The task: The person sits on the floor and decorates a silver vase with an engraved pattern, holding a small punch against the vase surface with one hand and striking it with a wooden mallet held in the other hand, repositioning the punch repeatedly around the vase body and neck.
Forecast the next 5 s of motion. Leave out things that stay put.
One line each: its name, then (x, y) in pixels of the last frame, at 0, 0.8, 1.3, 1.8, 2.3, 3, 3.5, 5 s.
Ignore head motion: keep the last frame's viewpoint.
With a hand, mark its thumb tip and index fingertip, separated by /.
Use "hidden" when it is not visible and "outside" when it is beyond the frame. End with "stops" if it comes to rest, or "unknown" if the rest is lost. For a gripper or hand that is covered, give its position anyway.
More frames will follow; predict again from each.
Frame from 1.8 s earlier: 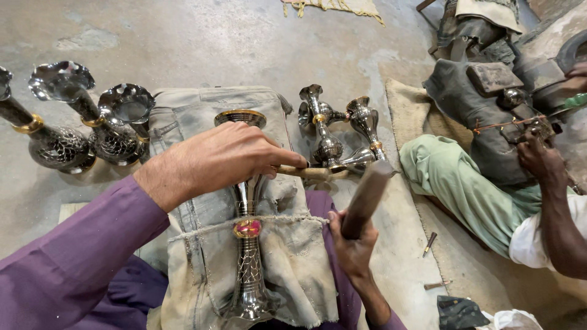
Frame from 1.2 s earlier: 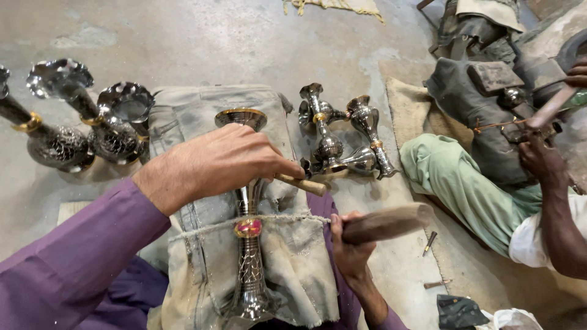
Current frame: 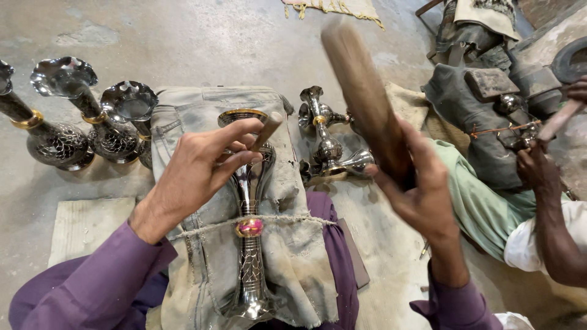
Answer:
small metal engraving punch: (263, 137) (237, 134) (228, 140) (287, 145) (289, 150) (292, 156) (291, 166) (278, 163)
flat wooden mallet stick: (369, 108) (273, 73) (280, 79) (328, 169) (374, 151) (388, 160) (402, 177) (346, 164)
left hand: (256, 154)/(260, 120) (245, 154)/(235, 123) (243, 157)/(227, 129) (270, 167)/(289, 137) (269, 167)/(294, 144) (272, 167)/(297, 147) (272, 175)/(297, 160) (260, 172)/(283, 158)
right hand: (370, 168)/(394, 120) (351, 113)/(325, 54) (353, 120)/(332, 76) (346, 191)/(337, 149) (368, 185)/(380, 159) (362, 194)/(374, 166) (356, 196)/(367, 180) (374, 188)/(381, 157)

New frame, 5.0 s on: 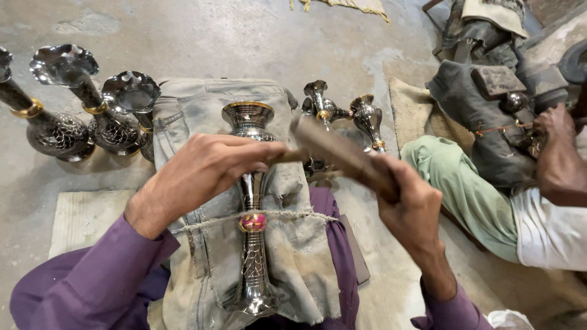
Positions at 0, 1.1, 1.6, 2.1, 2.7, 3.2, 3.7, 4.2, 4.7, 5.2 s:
small metal engraving punch: (283, 158) (250, 144) (235, 140) (229, 145) (276, 145) (279, 149) (283, 155) (288, 174) (271, 160) (257, 154)
flat wooden mallet stick: (350, 160) (335, 119) (325, 102) (334, 114) (337, 131) (342, 137) (365, 149) (382, 186) (404, 130) (347, 107)
left hand: (263, 166)/(287, 153) (246, 160)/(248, 126) (243, 156)/(235, 125) (242, 159)/(225, 134) (264, 165)/(276, 132) (267, 167)/(281, 134) (264, 171)/(285, 145) (264, 181)/(289, 168) (255, 174)/(269, 150) (245, 170)/(253, 140)
right hand: (378, 185)/(386, 154) (394, 128)/(377, 93) (352, 102)/(324, 63) (353, 114)/(321, 75) (369, 169)/(364, 123) (384, 163)/(382, 120) (381, 170)/(399, 136) (373, 175)/(394, 152) (381, 158)/(396, 115) (383, 135)/(377, 99)

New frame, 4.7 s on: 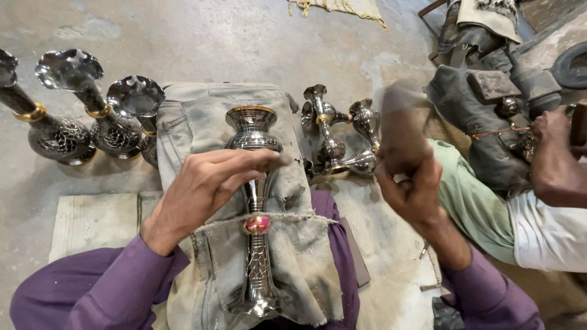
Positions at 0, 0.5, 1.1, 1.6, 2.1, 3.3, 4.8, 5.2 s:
small metal engraving punch: (273, 162) (260, 157) (232, 152) (217, 154) (265, 150) (275, 158) (229, 149) (222, 150)
flat wooden mallet stick: (404, 133) (348, 111) (309, 104) (292, 100) (318, 129) (334, 138) (296, 95) (292, 104)
left hand: (257, 177)/(272, 152) (247, 172)/(256, 143) (244, 168)/(231, 137) (240, 167)/(219, 153) (254, 170)/(259, 135) (264, 177)/(276, 147) (245, 168)/(225, 137) (239, 169)/(221, 143)
right hand: (380, 161)/(396, 118) (383, 138)/(378, 102) (346, 101)/(320, 70) (322, 98)/(286, 62) (357, 152)/(334, 111) (375, 159)/(375, 114) (328, 95)/(290, 58) (299, 88)/(249, 63)

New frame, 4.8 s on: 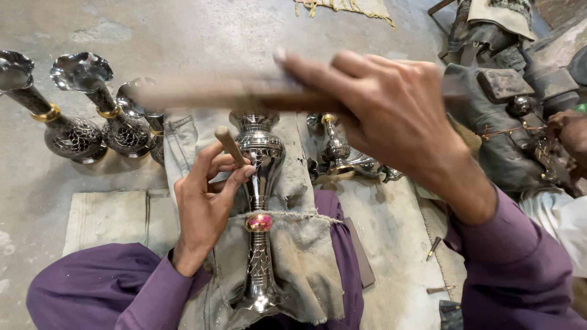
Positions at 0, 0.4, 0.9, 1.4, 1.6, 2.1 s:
small metal engraving punch: (233, 148) (227, 149) (235, 146) (256, 150) stops
flat wooden mallet stick: (298, 94) (294, 103) (330, 104) (333, 114) (325, 112) (314, 124)
left hand: (248, 167)/(229, 137) (243, 168)/(226, 143) (248, 169)/(233, 139) (255, 168)/(251, 137) stops
right hand: (330, 95)/(292, 58) (301, 88)/(251, 64) (348, 100)/(309, 73) (352, 128)/(336, 91) (358, 128)/(342, 89) (346, 132)/(330, 94)

